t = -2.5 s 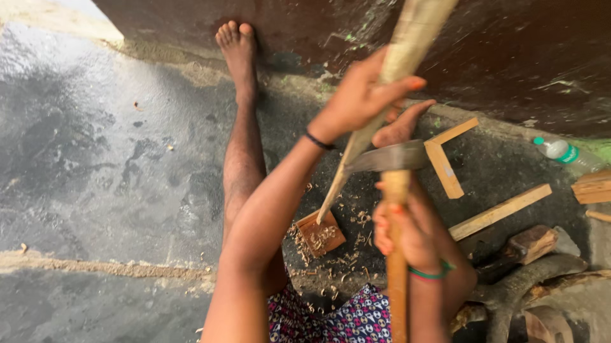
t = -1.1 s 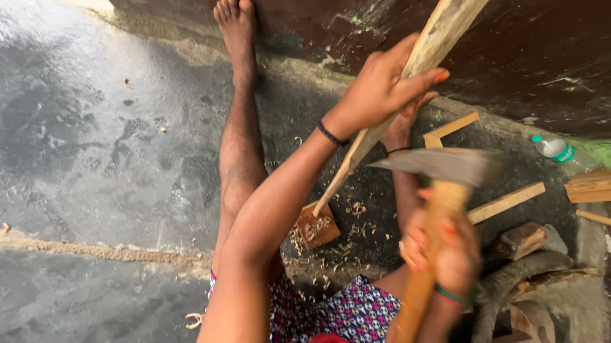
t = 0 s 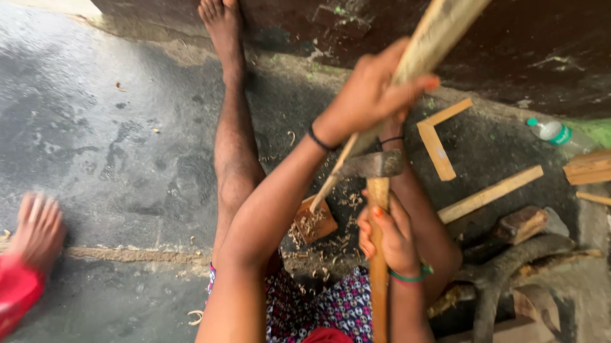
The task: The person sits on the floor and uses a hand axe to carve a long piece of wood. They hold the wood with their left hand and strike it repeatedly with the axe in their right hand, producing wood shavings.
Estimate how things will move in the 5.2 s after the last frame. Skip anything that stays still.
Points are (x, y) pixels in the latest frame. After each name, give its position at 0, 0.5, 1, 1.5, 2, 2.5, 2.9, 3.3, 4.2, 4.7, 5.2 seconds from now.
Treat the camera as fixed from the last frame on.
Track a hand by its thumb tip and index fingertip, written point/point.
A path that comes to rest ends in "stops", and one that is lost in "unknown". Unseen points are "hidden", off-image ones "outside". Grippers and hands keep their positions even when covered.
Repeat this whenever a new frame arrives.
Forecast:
long tapered wooden stick: (391, 95) (402, 89) (399, 92) (401, 99) (395, 100) (395, 95) (395, 93) (408, 100) (383, 98) stops
hand axe with wooden handle: (379, 229) (418, 238) (449, 248) (385, 235) (373, 236) (443, 240) (390, 229) (378, 236) (397, 222) (370, 232) (445, 247)
left hand: (431, 82)/(431, 55) (439, 84)/(441, 56) (435, 84)/(444, 45) (435, 92)/(439, 65) (436, 92)/(439, 57) (438, 81)/(443, 33) (424, 84)/(427, 46) (443, 99)/(449, 63) (424, 77)/(427, 39) (426, 74)/(427, 37) (427, 89)/(431, 48)
right hand: (377, 208)/(364, 193) (424, 229)/(402, 202) (468, 262)/(441, 214) (389, 215)/(374, 202) (378, 215)/(362, 203) (459, 238)/(428, 205) (396, 215)/(377, 201) (378, 218)/(365, 206) (405, 203)/(382, 191) (370, 213)/(355, 204) (466, 245)/(430, 216)

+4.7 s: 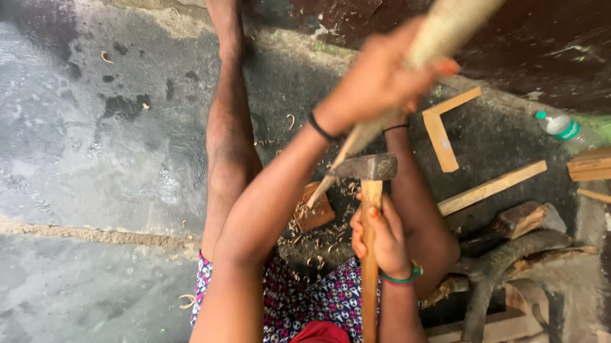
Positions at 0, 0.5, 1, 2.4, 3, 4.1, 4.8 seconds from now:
long tapered wooden stick: (396, 91) (400, 92) (414, 94) (412, 83) (408, 93) (395, 96) (391, 94)
hand axe with wooden handle: (370, 227) (449, 248) (420, 242) (434, 235) (413, 235) (375, 235) (361, 242)
left hand: (448, 65)/(453, 22) (448, 83)/(457, 35) (455, 87)/(462, 53) (460, 80)/(464, 37) (453, 81)/(459, 41) (444, 65)/(452, 16) (447, 70)/(454, 27)
right hand: (373, 209)/(357, 197) (471, 249)/(435, 215) (440, 228)/(409, 203) (456, 230)/(420, 203) (434, 223)/(404, 202) (385, 213)/(366, 202) (370, 218)/(354, 211)

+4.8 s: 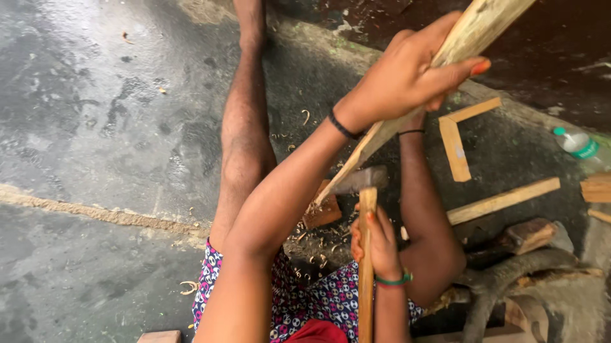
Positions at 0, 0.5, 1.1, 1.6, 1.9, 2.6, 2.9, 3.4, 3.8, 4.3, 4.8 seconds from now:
long tapered wooden stick: (415, 91) (405, 93) (409, 93) (412, 90) (411, 94) (407, 98) (406, 102) (394, 100) (388, 102) (400, 103) (385, 95)
hand axe with wooden handle: (367, 238) (423, 237) (466, 251) (418, 234) (411, 236) (421, 240) (391, 233) (356, 239) (452, 238) (385, 235) (367, 228)
left hand: (481, 69)/(493, 21) (472, 66)/(479, 2) (477, 60)/outside (480, 60)/outside (480, 58)/outside (485, 54)/(489, 24) (474, 57)/(486, 5) (460, 53)/(470, 4) (461, 51)/(461, 45) (486, 48)/(482, 48) (456, 36)/(455, 9)
right hand: (378, 215)/(362, 206) (447, 223)/(411, 202) (504, 265)/(462, 227) (440, 220)/(405, 200) (425, 224)/(396, 205) (440, 232)/(409, 207) (408, 214)/(383, 199) (362, 213)/(348, 206) (484, 247)/(446, 215) (400, 218)/(377, 203) (373, 202)/(357, 197)

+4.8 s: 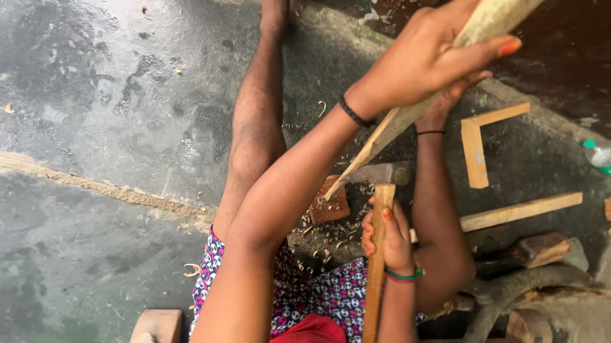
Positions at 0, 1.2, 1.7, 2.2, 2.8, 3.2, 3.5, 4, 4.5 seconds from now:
long tapered wooden stick: (418, 101) (402, 106) (397, 103) (392, 100) (391, 96) (391, 97) (388, 92) (397, 92) (387, 96)
hand axe with wooden handle: (379, 233) (375, 236) (448, 245) (402, 234) (373, 232) (424, 238) (364, 230) (362, 234) (426, 245)
left hand: (508, 47)/(511, 15) (478, 23)/(475, 36) unknown
right hand: (389, 208)/(371, 201) (397, 214)/(373, 204) (465, 246)/(430, 218) (416, 217)/(395, 203) (385, 208)/(370, 199) (439, 227)/(411, 206) (370, 211)/(358, 202) (369, 207)/(356, 203) (439, 235)/(413, 213)

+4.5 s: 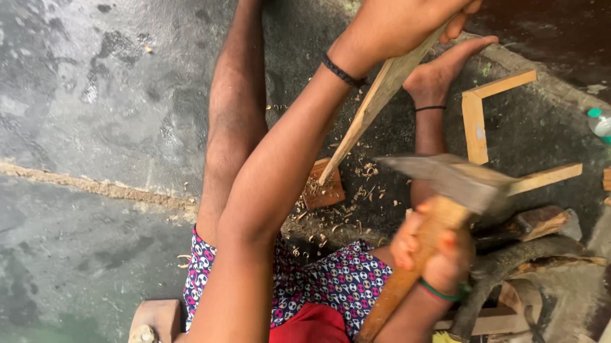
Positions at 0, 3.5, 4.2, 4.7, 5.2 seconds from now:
long tapered wooden stick: (393, 76) hidden hidden hidden (372, 91)
hand axe with wooden handle: (427, 240) (347, 230) (353, 226) (400, 224) (366, 224)
right hand: (442, 232)/(414, 205) (340, 198)/(333, 193) (349, 199)/(342, 194) (407, 208)/(393, 192) (370, 193)/(362, 188)

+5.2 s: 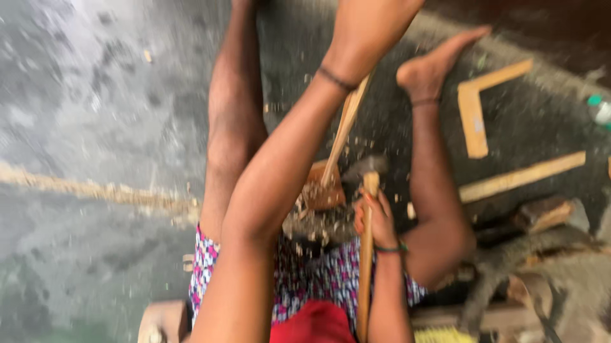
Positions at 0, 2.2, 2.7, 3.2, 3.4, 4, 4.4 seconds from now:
long tapered wooden stick: (357, 93) hidden (396, 114) (389, 111) stops
hand axe with wooden handle: (368, 224) (412, 232) (399, 231) (370, 231) (399, 235) (396, 230) (365, 233)
right hand: (369, 193)/(362, 190) (412, 217)/(402, 198) (405, 206)/(397, 194) (367, 202)/(360, 197) (404, 212)/(395, 200) (402, 207)/(393, 195) (360, 202)/(356, 197)

